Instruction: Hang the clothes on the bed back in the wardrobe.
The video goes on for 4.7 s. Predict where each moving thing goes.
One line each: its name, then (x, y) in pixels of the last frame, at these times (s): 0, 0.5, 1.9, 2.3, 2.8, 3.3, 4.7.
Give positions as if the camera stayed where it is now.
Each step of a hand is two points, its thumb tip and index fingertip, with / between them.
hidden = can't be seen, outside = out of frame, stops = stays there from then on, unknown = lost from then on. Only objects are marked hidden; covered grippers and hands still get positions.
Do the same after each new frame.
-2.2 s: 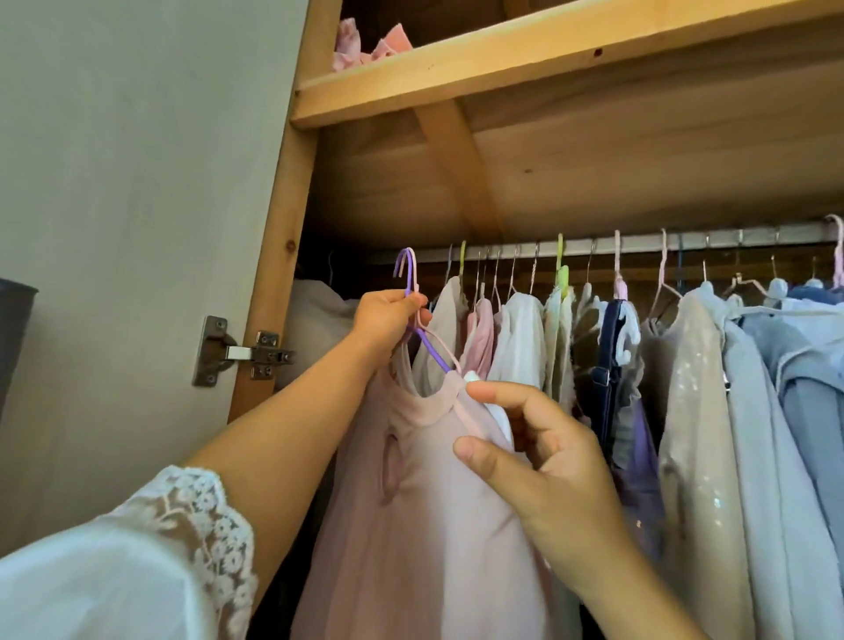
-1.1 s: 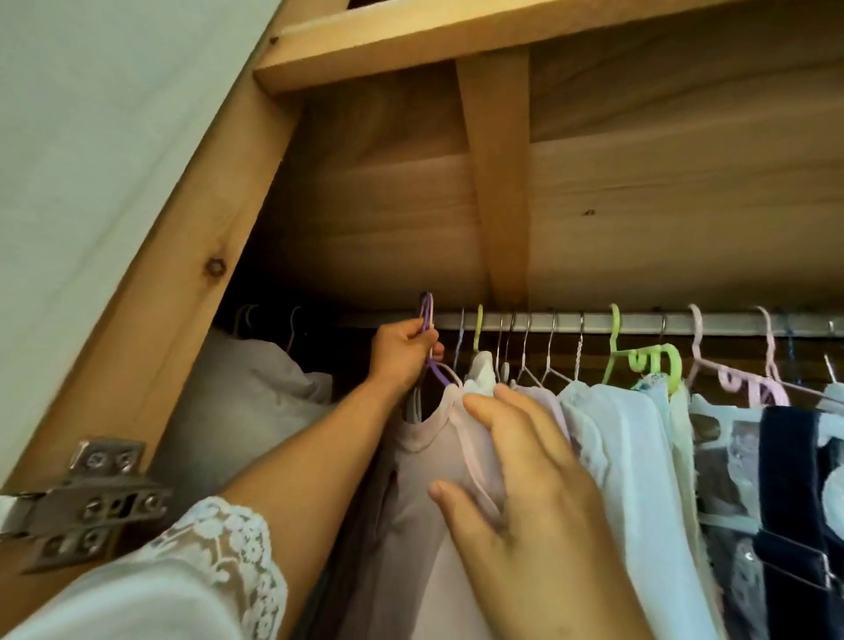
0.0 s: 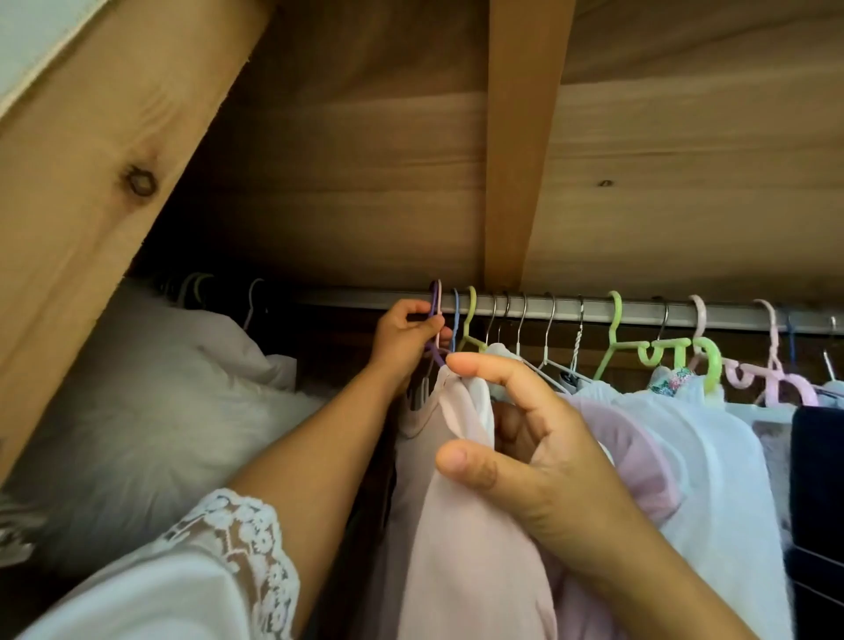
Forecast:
pink and white garments on purple and pink hangers: (455, 528) (435, 539) hidden hidden hidden hidden hidden
left hand: (437, 320)/(433, 308) (411, 326)/(406, 318) unknown
right hand: (427, 506)/(430, 372) (423, 499)/(442, 393) unknown

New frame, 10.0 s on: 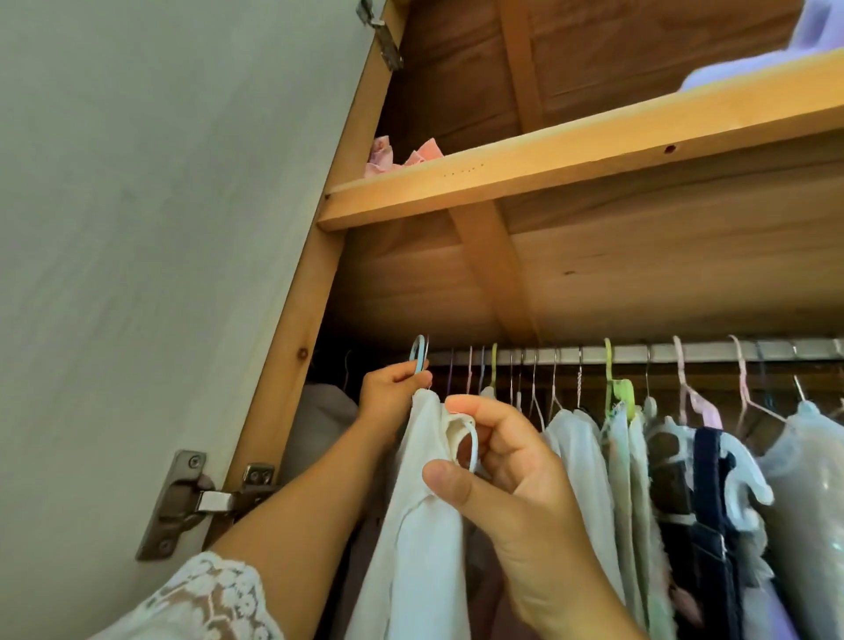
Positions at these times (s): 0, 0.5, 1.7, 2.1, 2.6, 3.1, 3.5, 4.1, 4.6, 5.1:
white and cream tops on blue and wire hangers: (422, 528) (412, 528) (465, 484) (475, 468) (471, 474) (466, 480) (464, 489) (429, 517) outside outside
left hand: (427, 378)/(424, 366) (433, 398)/(432, 385) (455, 369)/(453, 357) (457, 354)/(455, 343) (457, 359)/(455, 350) (451, 375)/(445, 363) (438, 377)/(429, 361) (413, 376)/(408, 361) (470, 549)/(461, 495) outside
right hand: (416, 484)/(440, 407) (509, 450)/(441, 412) unknown

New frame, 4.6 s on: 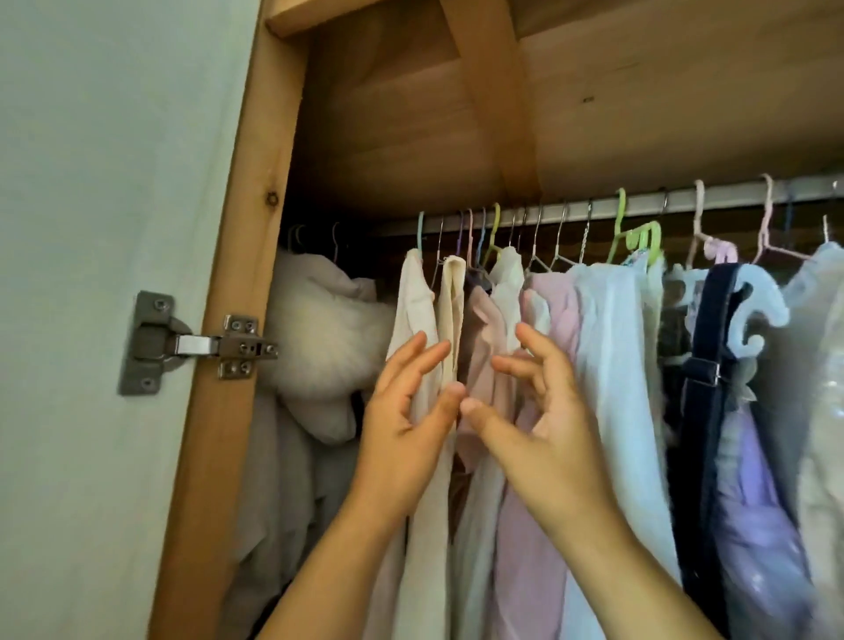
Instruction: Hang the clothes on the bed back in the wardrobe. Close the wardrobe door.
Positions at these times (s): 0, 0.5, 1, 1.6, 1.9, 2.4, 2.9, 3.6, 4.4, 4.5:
left hand: (465, 389)/(456, 341) outside/(487, 576) outside unknown
right hand: (455, 403)/(499, 328) outside/(553, 542) outside unknown

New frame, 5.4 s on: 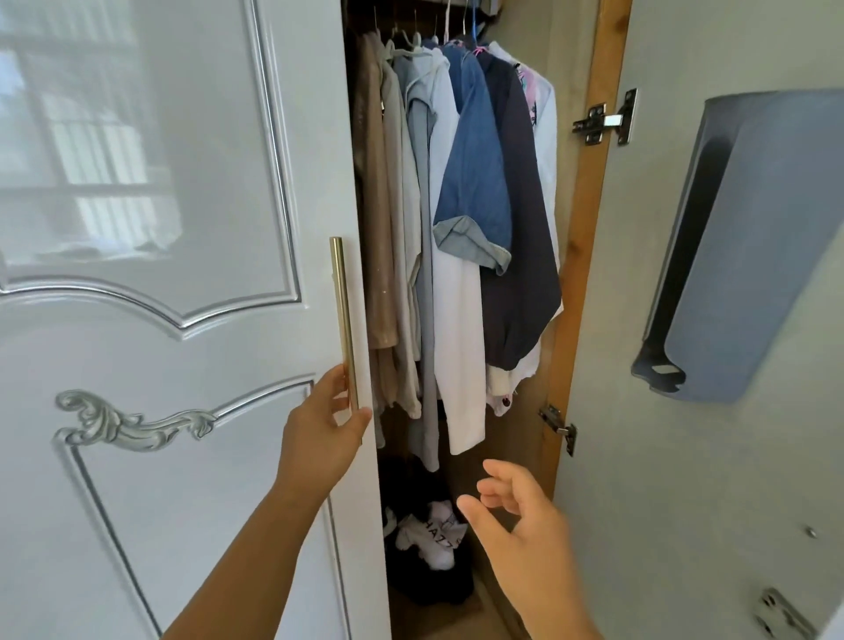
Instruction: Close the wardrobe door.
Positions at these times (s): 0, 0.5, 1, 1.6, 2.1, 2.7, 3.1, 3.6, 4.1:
white wardrobe door with gold handle: (171, 343) (229, 346) (229, 346) (229, 346) (229, 346) (229, 346) (229, 346) (198, 359) (181, 367)
white wardrobe door with gold handle and keyhole: (712, 369) (712, 369) (712, 369) (738, 310) (580, 312) (507, 303) (502, 301) stops
left hand: (370, 402)/(350, 360) (568, 465)/(567, 424) outside outside/(843, 328) (581, 398)/(538, 344) (322, 411)/(312, 388) (317, 443)/(309, 420) (376, 407)/(369, 350) (373, 409)/(368, 340)
right hand: (460, 497)/(477, 458) (632, 530)/(673, 496) outside (795, 551)/(828, 507) (563, 478)/(575, 441) (377, 423)/(409, 366) (377, 422)/(411, 337) (383, 390)/(409, 313) (385, 362)/(400, 291)

